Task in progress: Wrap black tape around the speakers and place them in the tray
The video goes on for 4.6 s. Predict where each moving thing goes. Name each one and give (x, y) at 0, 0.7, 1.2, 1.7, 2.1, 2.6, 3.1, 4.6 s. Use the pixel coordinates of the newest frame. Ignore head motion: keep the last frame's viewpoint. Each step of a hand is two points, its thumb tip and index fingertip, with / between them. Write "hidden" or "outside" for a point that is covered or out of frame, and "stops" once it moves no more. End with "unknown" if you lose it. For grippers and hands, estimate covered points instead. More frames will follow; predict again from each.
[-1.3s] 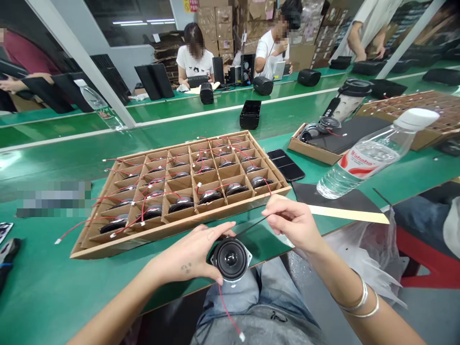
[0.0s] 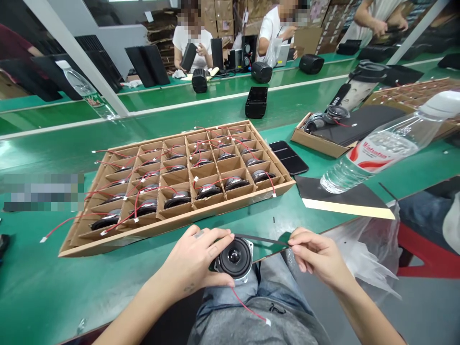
black tape strip: (262, 240) (264, 252) (262, 269) (256, 246) (252, 236) (251, 235) (251, 241) (252, 243)
left hand: (232, 286)/(234, 237) (231, 282)/(240, 236) (233, 280)/(248, 240) (249, 280)/(243, 228) (229, 292)/(243, 241) (241, 285)/(236, 236) (243, 282)/(241, 238) (250, 277)/(240, 238)
right hand: (292, 246)/(290, 244) (288, 270)/(287, 269) (276, 294)/(271, 294) (269, 256)/(264, 255) (262, 238)/(260, 237) (265, 237)/(263, 238) (262, 245)/(261, 246) (261, 245)/(258, 247)

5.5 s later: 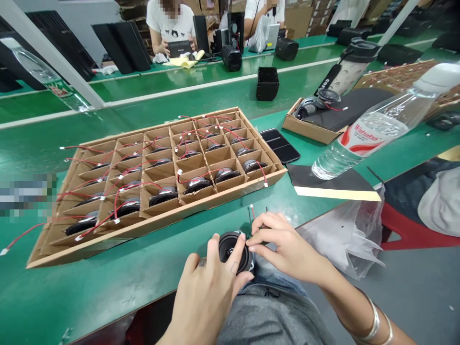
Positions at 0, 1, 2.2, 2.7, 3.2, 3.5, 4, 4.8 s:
black round speaker with red wire: (235, 253) (237, 261) (217, 153) (241, 152) stops
right hand: (251, 245)/(249, 249) (248, 261)/(241, 249) (218, 154)/(211, 147) (233, 126)/(224, 124) (185, 160)/(181, 166) (138, 185)/(140, 188) (118, 185)/(114, 186) (227, 136)/(232, 138)

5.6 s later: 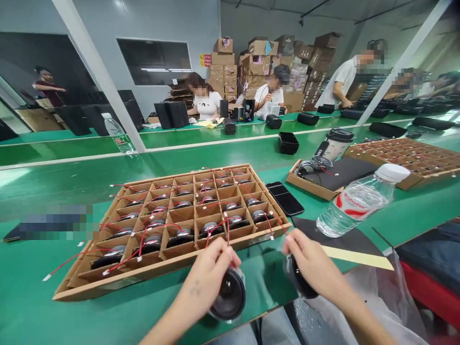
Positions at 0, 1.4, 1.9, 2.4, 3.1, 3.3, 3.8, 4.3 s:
black round speaker with red wire: (227, 293) (232, 282) (231, 276) stops
black round speaker with red wire: (300, 276) (291, 268) (291, 268) (287, 266) (289, 283) stops
black tape strip: hidden hidden (341, 249) outside (337, 286) (328, 285) (327, 286) (329, 289)
left hand: (227, 219)/(228, 232) (236, 304)/(226, 263) (288, 294)/(291, 260) (288, 279)/(295, 253) (289, 317)/(298, 253) (292, 315)/(292, 251) (289, 310)/(288, 247) (288, 308)/(291, 255)
right hand: (291, 219)/(290, 233) (320, 241)/(308, 238) (349, 259)/(344, 264) outside (313, 266)/(316, 272) (298, 262)/(301, 267) (292, 261)/(296, 270) (292, 261)/(294, 268)

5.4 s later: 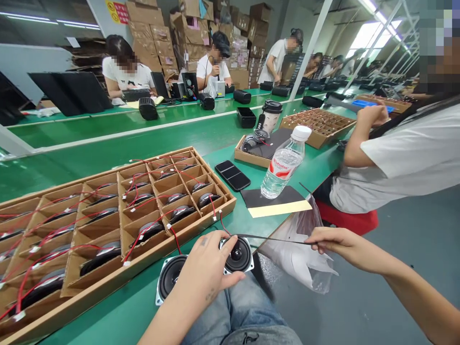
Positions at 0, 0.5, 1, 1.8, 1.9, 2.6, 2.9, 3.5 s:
black tape strip: (272, 239) (284, 256) (285, 279) (275, 277) (275, 253) (270, 231) (272, 240) (274, 263)
left hand: (236, 274)/(236, 239) (236, 272)/(238, 237) (237, 272)/(242, 238) (243, 261)/(241, 234) (245, 261)/(232, 227) (240, 274)/(234, 235) (240, 274)/(235, 235) (240, 272)/(242, 235)
right hand: (314, 241)/(305, 248) (326, 273)/(330, 283) (327, 324)/(337, 336) (310, 318)/(315, 332) (307, 278)/(311, 289) (303, 231)/(305, 236) (307, 247)/(309, 253) (306, 286)/(308, 293)

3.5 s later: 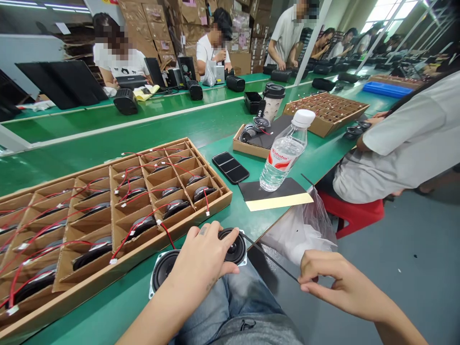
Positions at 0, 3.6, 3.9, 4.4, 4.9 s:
black tape strip: (270, 258) hidden hidden hidden (257, 234)

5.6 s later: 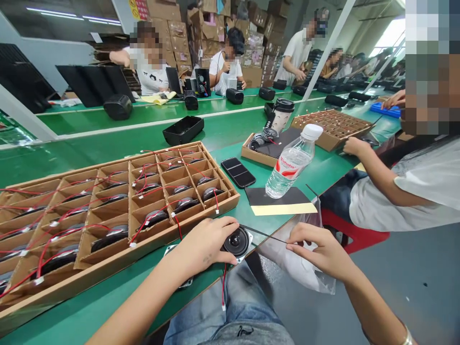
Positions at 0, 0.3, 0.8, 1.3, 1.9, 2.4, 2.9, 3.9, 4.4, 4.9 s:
black round speaker with red wire: (236, 241) (234, 244) (235, 246) (234, 248) (235, 248) (234, 248) (235, 248) (232, 249) (233, 251) (234, 253)
black tape strip: (264, 235) (260, 233) (260, 238) (253, 219) (259, 233) (260, 242) (256, 254) (246, 229) (243, 232) (244, 237)
right hand: (288, 243)/(289, 248) (282, 240)/(283, 246) (280, 246)/(280, 253) (272, 210)/(270, 215) (281, 240)/(280, 244) (279, 254)/(277, 260) (266, 269)/(264, 273) (259, 230)/(256, 232) (253, 234)/(252, 237) (251, 238)/(249, 241)

